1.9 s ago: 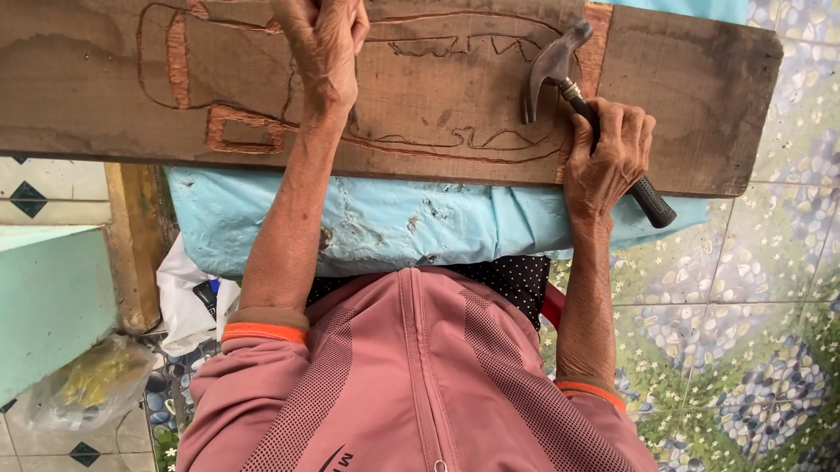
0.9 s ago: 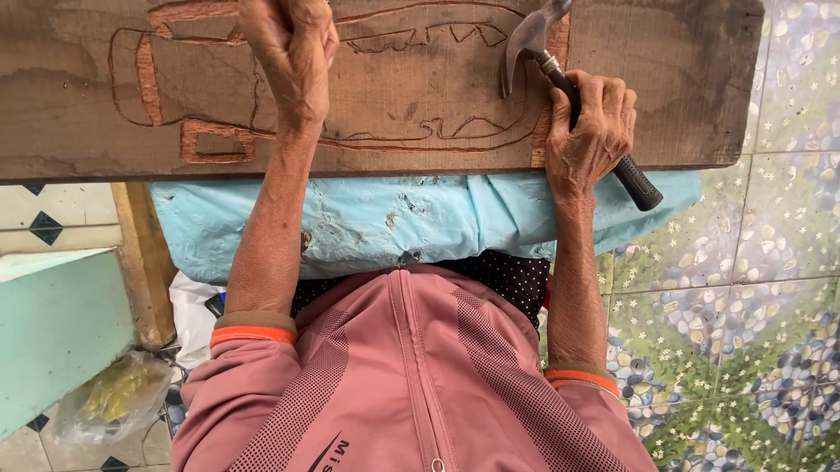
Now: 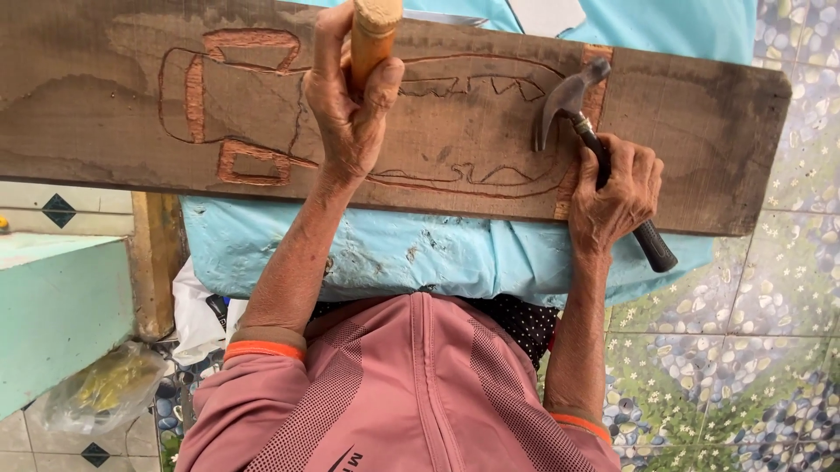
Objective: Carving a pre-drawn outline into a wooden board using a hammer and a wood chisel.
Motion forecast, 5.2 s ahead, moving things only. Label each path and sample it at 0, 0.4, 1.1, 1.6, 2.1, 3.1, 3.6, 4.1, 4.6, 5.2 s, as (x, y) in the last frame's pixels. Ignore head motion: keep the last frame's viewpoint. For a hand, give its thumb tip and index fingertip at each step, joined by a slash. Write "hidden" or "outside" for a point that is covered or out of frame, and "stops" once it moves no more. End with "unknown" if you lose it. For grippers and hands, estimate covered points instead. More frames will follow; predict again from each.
claw hammer with black grip: (601, 160) (602, 159) (608, 161) (610, 161) (611, 161) (606, 158) (672, 163) (605, 183) (617, 191) (632, 182)
wood chisel with wooden handle: (367, 59) (331, 40) (508, 111) (514, 111) (505, 112) (495, 114) (498, 103) stops
left hand: (393, 63)/(374, 18) (355, 45)/outside (569, 144)/(577, 95) (576, 144)/(582, 93) (567, 126)/(556, 111) (552, 113)/(529, 118) (536, 97)/(535, 101) (552, 105)/(535, 99) (548, 103)/(543, 100) (554, 98)/(541, 94)
right hand: (587, 141)/(596, 143) (591, 141)/(598, 143) (592, 137)/(608, 148) (590, 136)/(610, 158) (598, 145)/(610, 155) (598, 134)/(603, 139) (660, 160)/(660, 151) (590, 179)/(588, 161) (604, 189)/(596, 190) (599, 184)/(607, 161)

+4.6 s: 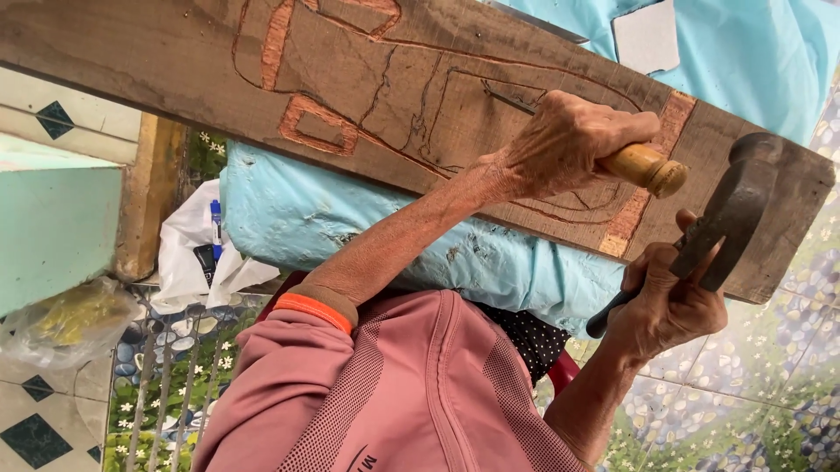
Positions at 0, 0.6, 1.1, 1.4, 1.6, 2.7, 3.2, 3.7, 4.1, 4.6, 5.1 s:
claw hammer with black grip: (689, 246) (711, 242) (658, 246) (647, 245) (726, 292) (643, 257) (654, 269) (655, 243) (663, 250) (644, 246) (718, 265)
wood chisel with wooden handle: (585, 135) (586, 131) (585, 133) (583, 131) (583, 139) (574, 131) (581, 140) (584, 128) (580, 130) (573, 119) (581, 128)
left hand: (637, 146)/(638, 142) (648, 142)/(637, 136) (628, 136)/(638, 140) (629, 138)/(632, 142) (622, 139)/(628, 145) (641, 146)/(618, 143) (638, 151)/(626, 153) (642, 136)/(628, 137) (625, 130)/(625, 135) (628, 130)/(621, 132) (648, 136)/(622, 136)
right hand: (678, 241)/(664, 240) (680, 236)/(687, 216) (659, 260)/(670, 241) (659, 262)/(673, 238) (686, 275)/(692, 253) (631, 257)/(633, 234) (648, 265)/(643, 242) (658, 245)/(661, 219) (648, 249)/(648, 226) (643, 250)/(638, 229) (704, 264)/(693, 238)

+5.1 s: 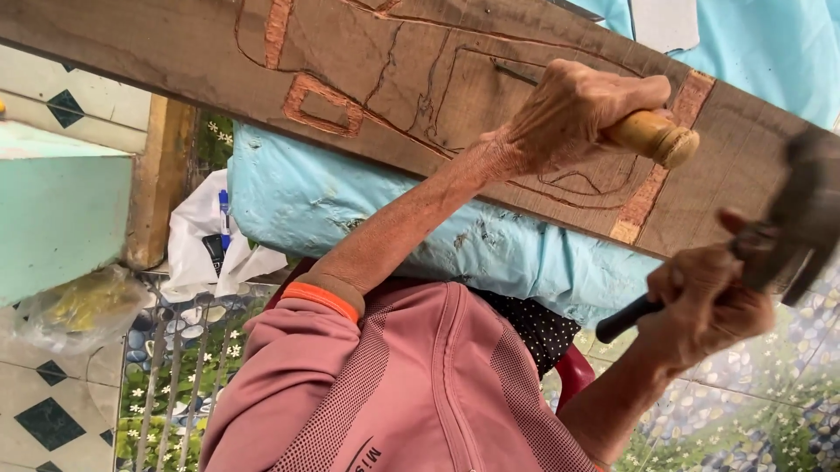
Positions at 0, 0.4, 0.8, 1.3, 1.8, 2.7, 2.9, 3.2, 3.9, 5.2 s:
claw hammer with black grip: (735, 252) (763, 258) (716, 242) (661, 239) (734, 288) (664, 253) (680, 255) (691, 258) (674, 235) (714, 264)
wood chisel with wooden handle: (596, 109) (598, 114) (594, 116) (595, 113) (590, 112) (587, 110) (592, 127) (593, 126) (596, 115) (593, 105)
left hand: (666, 116)/(638, 117) (664, 119)/(651, 119) (642, 126)/(640, 128) (645, 118)/(640, 123) (647, 120)/(642, 118) (638, 118)/(630, 120) (656, 144)/(644, 135) (646, 131)/(637, 138) (653, 119)/(646, 121) (646, 119)/(639, 117)
right hand: (720, 250)/(709, 225) (768, 257)/(766, 222) (695, 240)/(684, 217) (666, 243)/(663, 235) (701, 263)/(696, 243) (648, 239)/(647, 221) (671, 255)/(663, 230) (685, 255)/(676, 231) (681, 238)/(666, 214) (682, 260)/(672, 238)

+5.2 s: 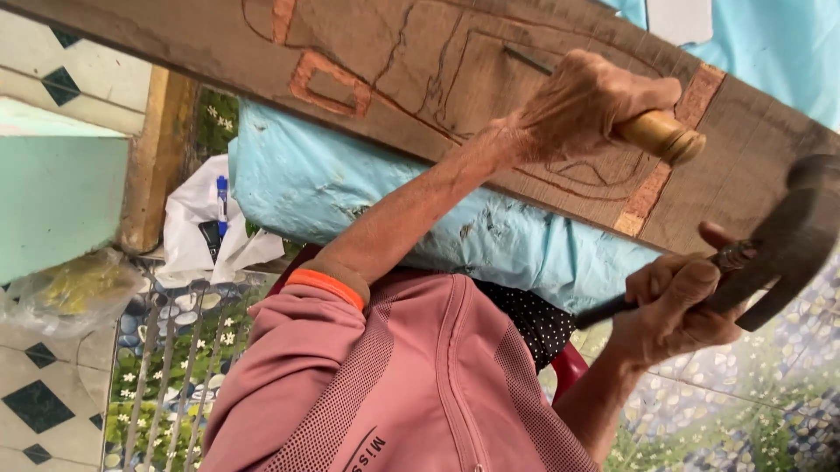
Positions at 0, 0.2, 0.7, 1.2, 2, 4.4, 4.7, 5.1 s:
claw hammer with black grip: (719, 262) (664, 254) (684, 256) (705, 258) (689, 257) (692, 218) stops
wood chisel with wooden handle: (604, 101) (599, 108) (600, 120) (604, 116) (598, 112) hidden hidden outside
left hand: (656, 116)/(649, 115) (657, 117)/(645, 118) (667, 145)/(654, 132) (661, 126)/(646, 129) (653, 122)/(644, 128) unknown
right hand: (687, 258)/(678, 236) (664, 240)/(651, 224) (687, 249)/(666, 234) (703, 256)/(686, 240) (659, 256)/(649, 234) (548, 93)/(515, 64) (547, 94)/(508, 67) (540, 92)/(509, 73)

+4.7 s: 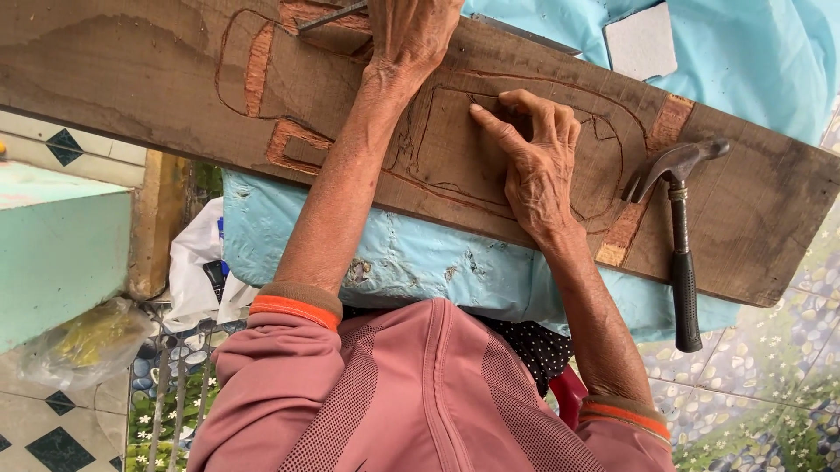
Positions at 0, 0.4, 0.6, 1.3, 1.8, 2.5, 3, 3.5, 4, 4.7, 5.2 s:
wood chisel with wooden handle: hidden (340, 17) (339, 13) (338, 13) outside outside outside outside outside outside outside
right hand: (514, 131)/(472, 109) (507, 129)/(474, 115) (485, 114)/(487, 91) (515, 93)/(490, 82) (546, 112)/(497, 73) (559, 100)/(546, 60) (554, 110)/(547, 69) (541, 108)/(535, 77) (548, 115)/(536, 76) (533, 119)/(527, 74) (481, 139)/(487, 96)

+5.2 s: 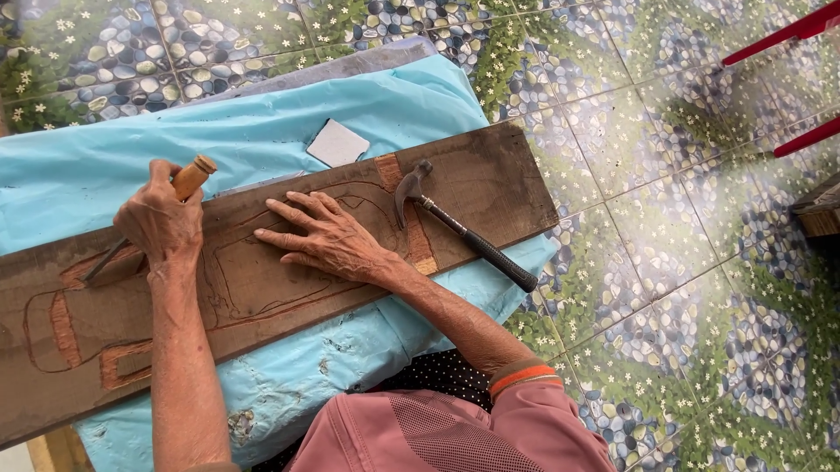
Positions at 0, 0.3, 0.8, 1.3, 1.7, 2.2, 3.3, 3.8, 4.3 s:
wood chisel with wooden handle: (150, 220) (150, 220) (151, 220) (150, 222) (236, 221) (313, 250) (336, 214) (324, 198) (324, 191)
left hand: (183, 181)/(177, 182) (183, 178)/(177, 182) (184, 183)/(177, 183) (182, 184)/(176, 184) (261, 185)/(245, 188) (348, 228)/(346, 242) (391, 214)/(369, 195) (376, 185)/(348, 168) (369, 179)/(346, 166)
right hand: (283, 258)/(260, 231) (295, 256)/(270, 228) (305, 250)/(287, 214) (307, 242)/(297, 204) (312, 230)/(312, 191) (321, 223)/(293, 192) (336, 201)/(329, 183) (338, 203)/(345, 195) (363, 196)/(365, 191)

